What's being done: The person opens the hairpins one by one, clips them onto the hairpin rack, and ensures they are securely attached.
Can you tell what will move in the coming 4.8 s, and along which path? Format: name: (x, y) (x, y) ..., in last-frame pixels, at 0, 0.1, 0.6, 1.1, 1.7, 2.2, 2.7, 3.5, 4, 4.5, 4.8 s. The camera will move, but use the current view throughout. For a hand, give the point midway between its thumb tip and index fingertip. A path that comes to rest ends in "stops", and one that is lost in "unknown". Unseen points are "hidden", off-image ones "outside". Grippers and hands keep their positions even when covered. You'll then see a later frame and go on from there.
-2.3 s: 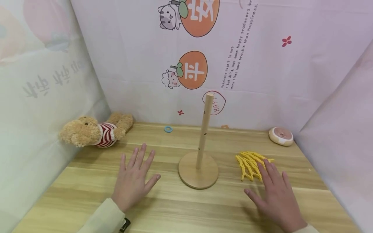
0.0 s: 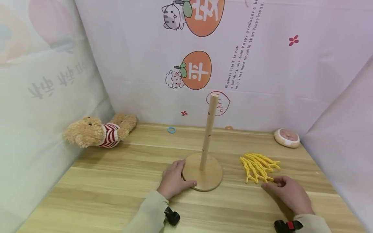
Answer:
yellow hairpin: (257, 169) (257, 169) (260, 168) (264, 165) (265, 165) (260, 165) (252, 168) (233, 171) (219, 173) (214, 172) (213, 170)
right hand: (272, 181) (272, 180) (274, 178) (279, 174) (280, 175) (272, 176) (264, 177) (247, 182) (232, 184) (228, 183) (227, 180)

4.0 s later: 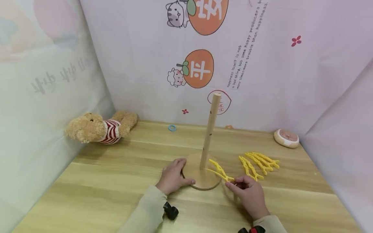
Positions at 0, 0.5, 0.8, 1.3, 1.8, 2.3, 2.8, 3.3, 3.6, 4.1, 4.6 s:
yellow hairpin: (220, 172) (215, 170) (214, 168) (212, 166) (211, 164) (210, 165) (207, 166) stops
right hand: (232, 183) (228, 181) (227, 179) (225, 170) (225, 167) (224, 168) (219, 169) (218, 169) (218, 167) (215, 168) (214, 167)

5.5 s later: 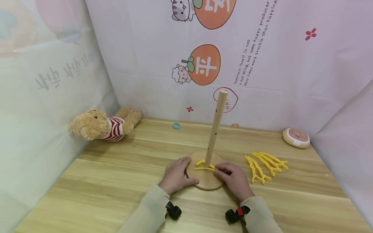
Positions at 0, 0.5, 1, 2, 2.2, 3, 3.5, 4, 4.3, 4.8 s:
right hand: (217, 169) (217, 170) (217, 170) (245, 159) (251, 158) (268, 163) (270, 166) (277, 172) (279, 174) (272, 168)

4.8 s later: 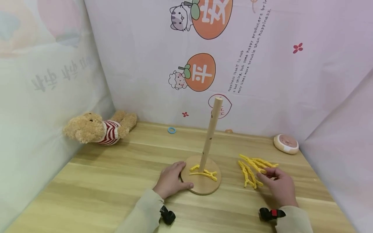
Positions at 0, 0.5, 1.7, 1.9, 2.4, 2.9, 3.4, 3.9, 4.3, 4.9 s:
yellow hairpin: (253, 164) (245, 165) (223, 168) (220, 168) (215, 169) (213, 168) (208, 169) stops
right hand: (263, 171) (255, 173) (237, 175) (233, 177) (227, 177) (224, 176) (219, 173) (218, 171) (218, 170) (224, 169)

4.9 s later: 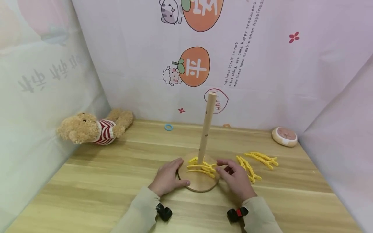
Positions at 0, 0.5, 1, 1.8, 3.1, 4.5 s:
yellow hairpin: (249, 168) (249, 168) (249, 168) (249, 168) (255, 166) (239, 161)
right hand: (220, 165) (234, 161) (244, 161) (272, 166) (266, 172) (248, 166)

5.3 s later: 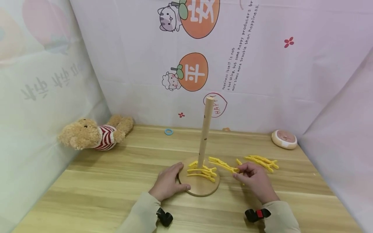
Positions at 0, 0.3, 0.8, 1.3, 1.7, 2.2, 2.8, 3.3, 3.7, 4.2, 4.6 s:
yellow hairpin: (224, 166) (221, 165) (217, 166) (212, 166) (209, 165) (209, 165) (208, 166) stops
right hand: (238, 173) (235, 173) (232, 173) (227, 173) (224, 173) (224, 170) (222, 171) (220, 169) (219, 168) (219, 167) (223, 168)

